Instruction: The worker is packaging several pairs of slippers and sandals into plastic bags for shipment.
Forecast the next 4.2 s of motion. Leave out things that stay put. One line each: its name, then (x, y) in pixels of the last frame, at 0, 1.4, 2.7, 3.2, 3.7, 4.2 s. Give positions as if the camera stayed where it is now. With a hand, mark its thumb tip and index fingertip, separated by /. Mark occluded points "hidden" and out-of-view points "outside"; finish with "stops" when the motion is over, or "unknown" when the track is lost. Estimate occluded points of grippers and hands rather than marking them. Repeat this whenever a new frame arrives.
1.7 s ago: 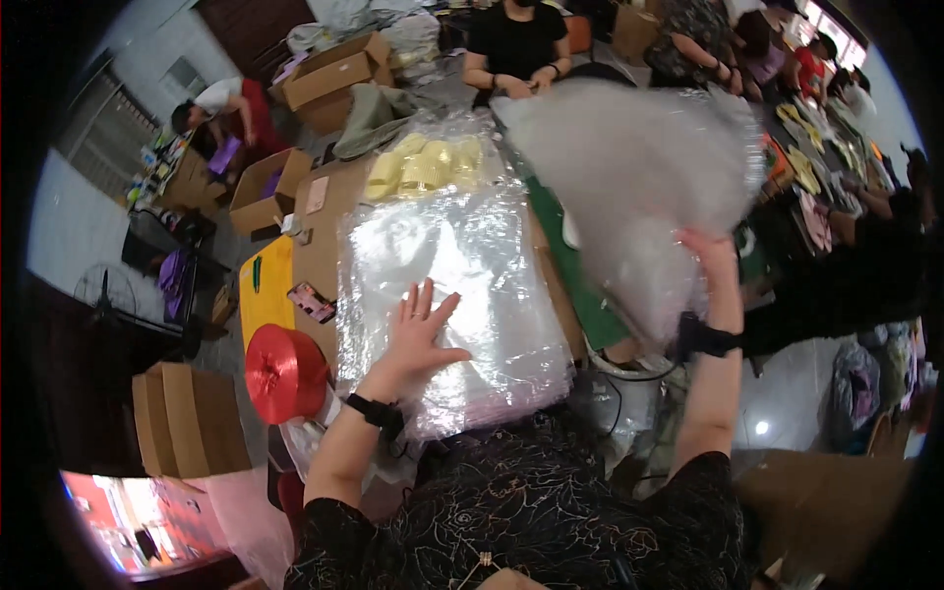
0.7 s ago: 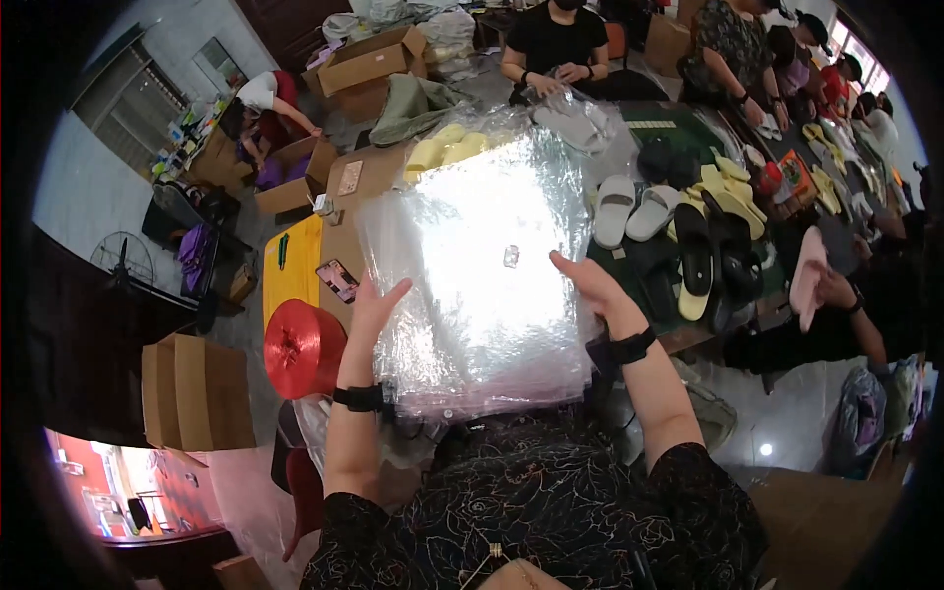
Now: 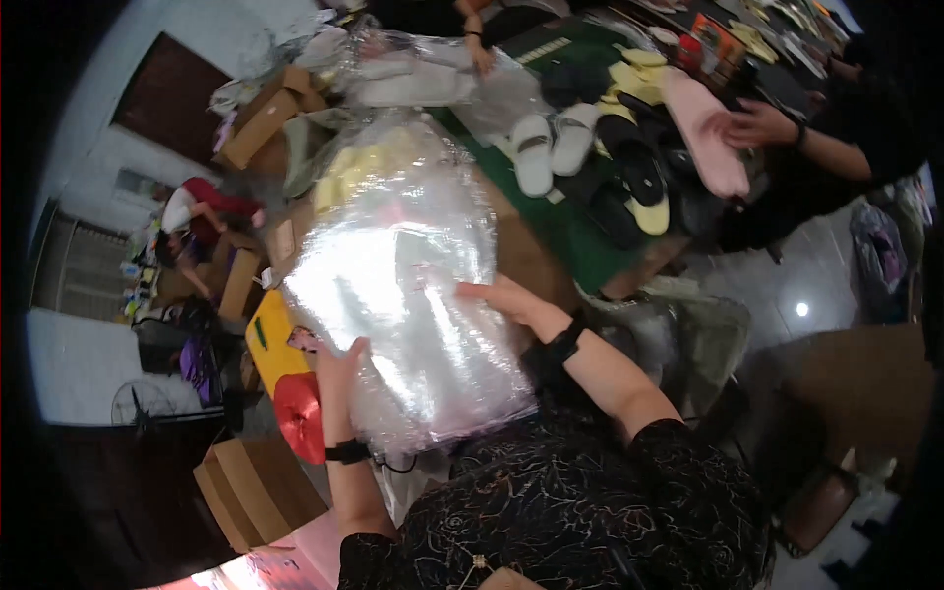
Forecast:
stack of clear plastic bags: (410, 302) (442, 289) (420, 309) (436, 296) (438, 296) (420, 293)
left hand: (363, 342)/(332, 337) (376, 340)/(327, 337) (392, 343)/(351, 327) (318, 347)/(323, 327) (357, 370)/(343, 348) (366, 374)/(345, 347)
right hand: (462, 288)/(460, 276) (748, 133)/(730, 123) (373, 234)/(345, 220) (519, 238)/(515, 237) (517, 263)/(519, 256) (482, 275)/(509, 237)

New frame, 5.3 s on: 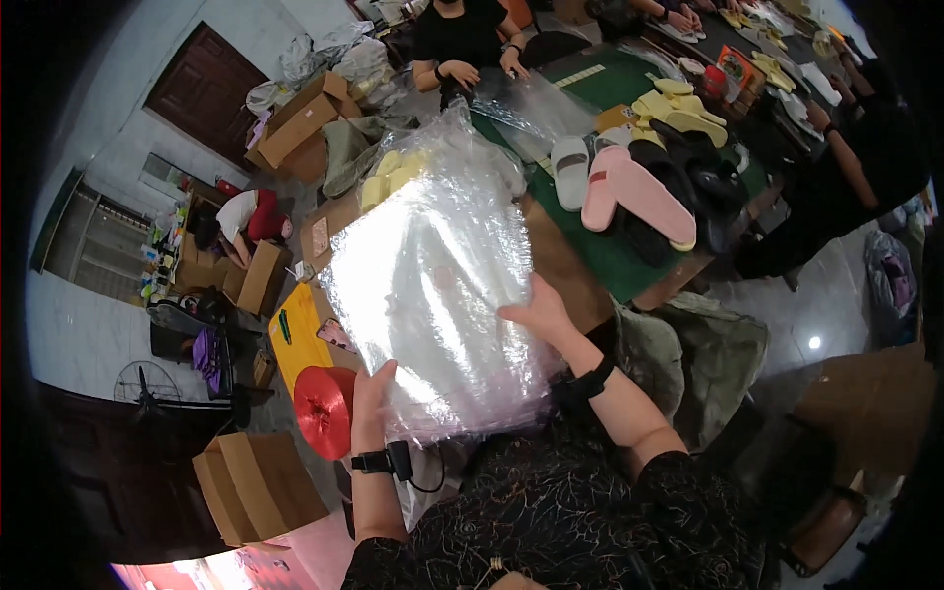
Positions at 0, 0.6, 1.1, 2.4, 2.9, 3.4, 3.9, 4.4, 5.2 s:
stack of clear plastic bags: (440, 307) (327, 314) (448, 292) stops
pink slipper: (656, 202) (656, 202) (656, 202) (600, 219) (576, 274) (587, 242) (582, 247) (624, 227) (510, 259)
pink slipper: (602, 189) (602, 189) (602, 189) (602, 189) (602, 189) (602, 189) (601, 218) (600, 255) (469, 298)
left hand: (392, 362)/(387, 353) (308, 411)/(305, 390) (396, 351)/(348, 329) unknown
right hand: (499, 311)/(511, 278) (384, 346)/(380, 290) (512, 269)/(517, 240) (618, 213)/(601, 212) (592, 305)/(594, 255) (604, 240)/(609, 228) (559, 265)/(585, 238) (632, 235)/(636, 233) (496, 280)/(504, 269)

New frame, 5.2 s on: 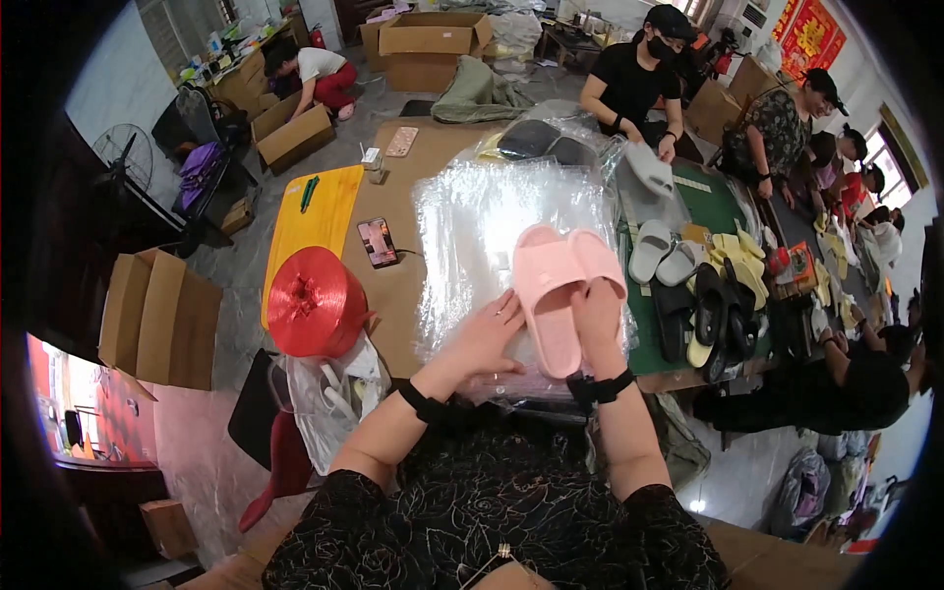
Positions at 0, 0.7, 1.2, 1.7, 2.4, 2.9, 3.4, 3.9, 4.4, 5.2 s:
pink slipper: (599, 288) (607, 360) (599, 343) (556, 267) (549, 267) (565, 278) stops
pink slipper: (547, 295) (560, 391) (558, 390) (512, 257) (519, 239) (511, 274) stops
clear plastic bag: hidden hidden hidden hidden hidden hidden (494, 549) (494, 549) (494, 535) (764, 377)
clear plastic bag: hidden (526, 268) (532, 271) (553, 290) (544, 279) (526, 277) stops
left hand: (522, 367)/(530, 308) (536, 296)/(549, 282) (551, 346)/(577, 321) (527, 384)/(554, 357) (502, 294)/(511, 255) (489, 285)/(502, 256) (496, 313)/(517, 289) (620, 461)/(636, 443) unknown
right hand: (580, 296)/(591, 292) (592, 396)/(599, 384) (566, 362)/(574, 360) (520, 266)/(526, 264) (522, 260)/(536, 257) (579, 433)/(582, 436) (494, 531)/(486, 536) (495, 507)/(499, 514) (490, 530)/(491, 532) (635, 359)/(650, 333)

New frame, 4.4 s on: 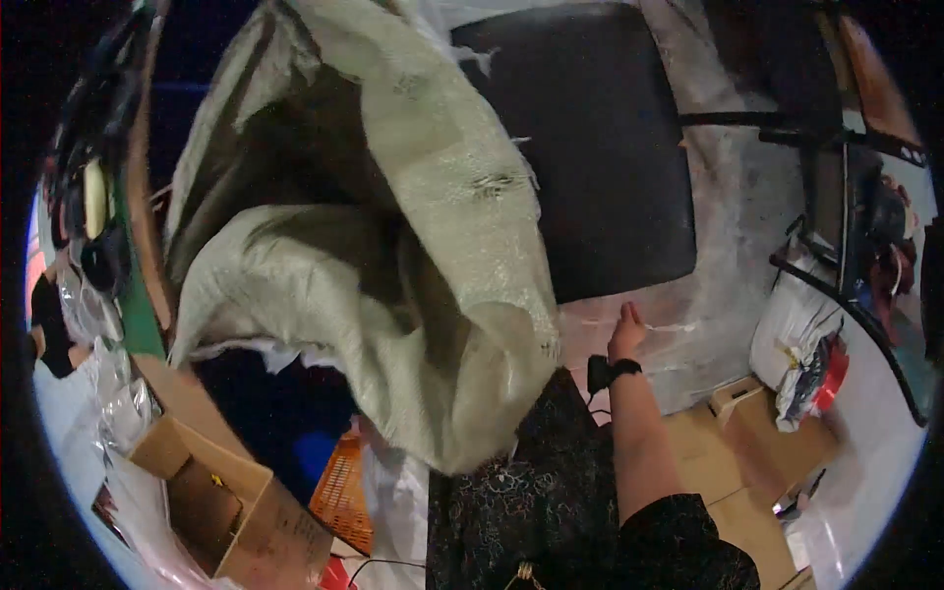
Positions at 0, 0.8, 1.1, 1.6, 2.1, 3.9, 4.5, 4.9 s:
pink slipper: (175, 543) (175, 543) (175, 543) (175, 543) (170, 512) (351, 200) hidden hidden
pink slipper: (208, 572) (208, 572) (208, 572) (208, 572) (211, 560) (343, 248) hidden hidden
black slipper: (128, 238) (128, 238) (128, 238) (128, 238) (128, 238) (128, 238) (128, 238) (157, 300)
black slipper: (90, 190) (90, 190) (90, 190) (90, 190) (90, 190) (90, 190) (96, 187) (139, 252)
clear plastic bag: (634, 332) hidden hidden outside outside hidden hidden hidden
clear plastic bag: (200, 532) (200, 532) (200, 532) (200, 532) (200, 533) (389, 229) hidden hidden

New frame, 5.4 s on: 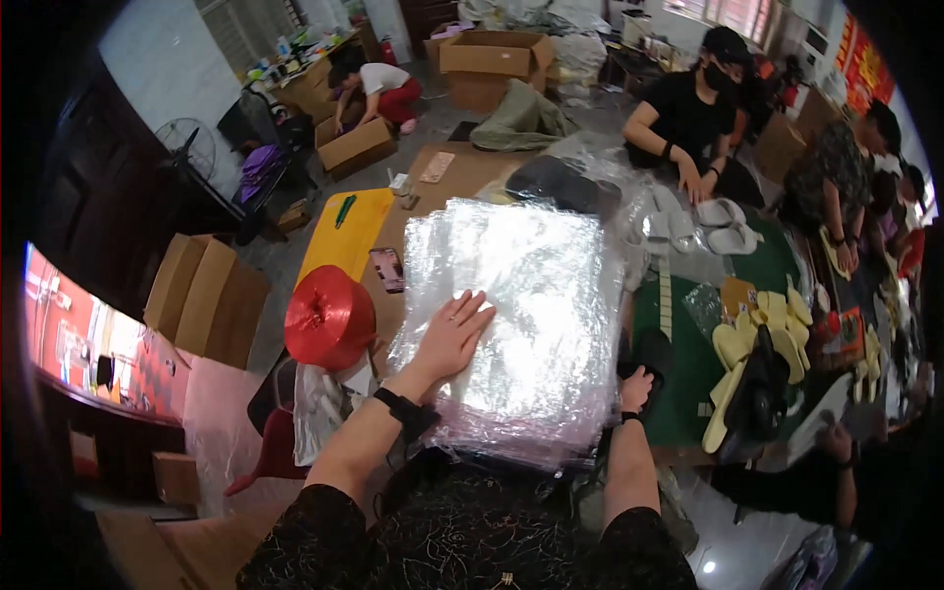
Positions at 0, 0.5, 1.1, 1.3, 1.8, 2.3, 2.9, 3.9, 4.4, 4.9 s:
black slipper: hidden hidden (538, 396) (488, 374) (504, 375) (495, 374) (620, 417) (495, 382) (469, 318) (490, 330)
black slipper: (649, 369) (648, 415) (623, 378) (555, 360) (562, 365) (559, 360) (678, 412) (574, 376) (540, 329) (558, 327)
left hand: (478, 331)/(493, 309) (497, 345)/(503, 308) (383, 268)/(371, 245) (396, 273)/(385, 241) (401, 257)/(401, 243) (412, 297)/(416, 286) (493, 387)/(506, 352) (526, 412)/(549, 388) (488, 417)/(508, 373) (482, 360)/(476, 311)
right hand: (618, 372)/(640, 370) (647, 412)/(650, 421) (583, 419)/(604, 404) (529, 387)/(548, 391) (535, 390)/(551, 401) (531, 383)/(549, 394) (652, 433)/(673, 415) (537, 410)/(557, 408) (506, 425)/(519, 390) (507, 333)/(545, 337)

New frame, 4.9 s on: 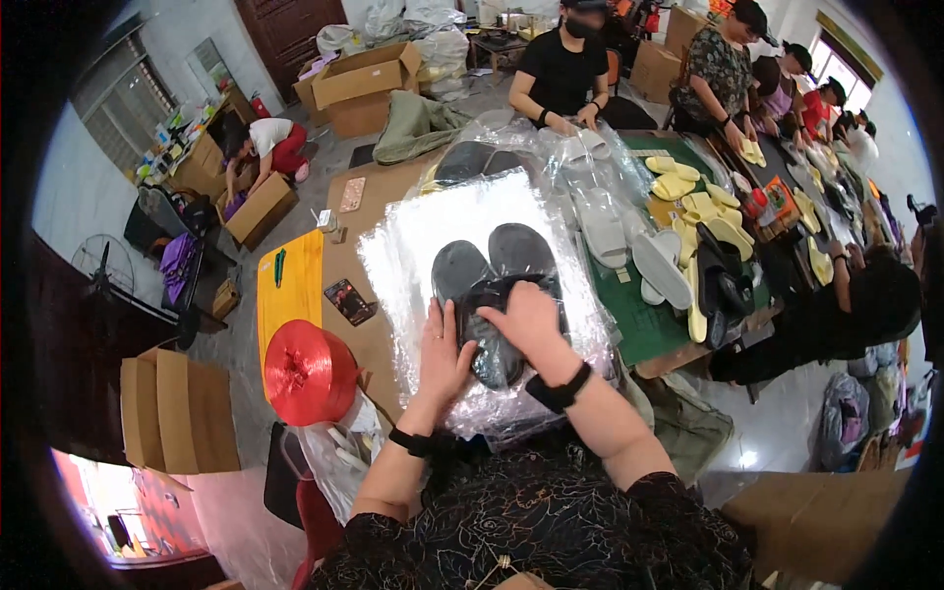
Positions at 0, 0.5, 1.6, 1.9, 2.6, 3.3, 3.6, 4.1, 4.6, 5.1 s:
black slipper: (472, 307) (526, 317) hidden hidden hidden hidden hidden hidden hidden hidden
black slipper: (527, 280) (579, 301) hidden hidden hidden hidden hidden hidden hidden hidden
light grey slipper: (661, 271) (661, 271) (655, 272) (665, 237) (513, 276) (469, 285) (461, 290) (496, 323) (565, 321) (559, 396)
light grey slipper: (655, 283) (655, 283) (655, 283) (655, 283) (556, 176) (498, 227) (475, 233) (557, 274) (611, 281) (597, 334)
clear plastic bag: (494, 302) (549, 327) hidden hidden hidden hidden hidden hidden hidden hidden
left hand: (472, 342)/(447, 301) (458, 346)/(435, 308) (461, 351)/(441, 312) (468, 351)/(442, 313) (481, 345)/(454, 313) (484, 343)/(459, 316) (487, 344)/(463, 316) (482, 344)/(460, 311) (484, 361)/(475, 322) (494, 318)/(495, 304)
right hand: (483, 308)/(516, 297) (562, 315)/(572, 322) (670, 297)/(689, 289) (693, 252)/(693, 249) (635, 221)/(610, 222) (512, 266)/(518, 239) (463, 269)/(466, 255) (517, 304)/(527, 293) (591, 312)/(597, 311) (595, 385)/(584, 358)

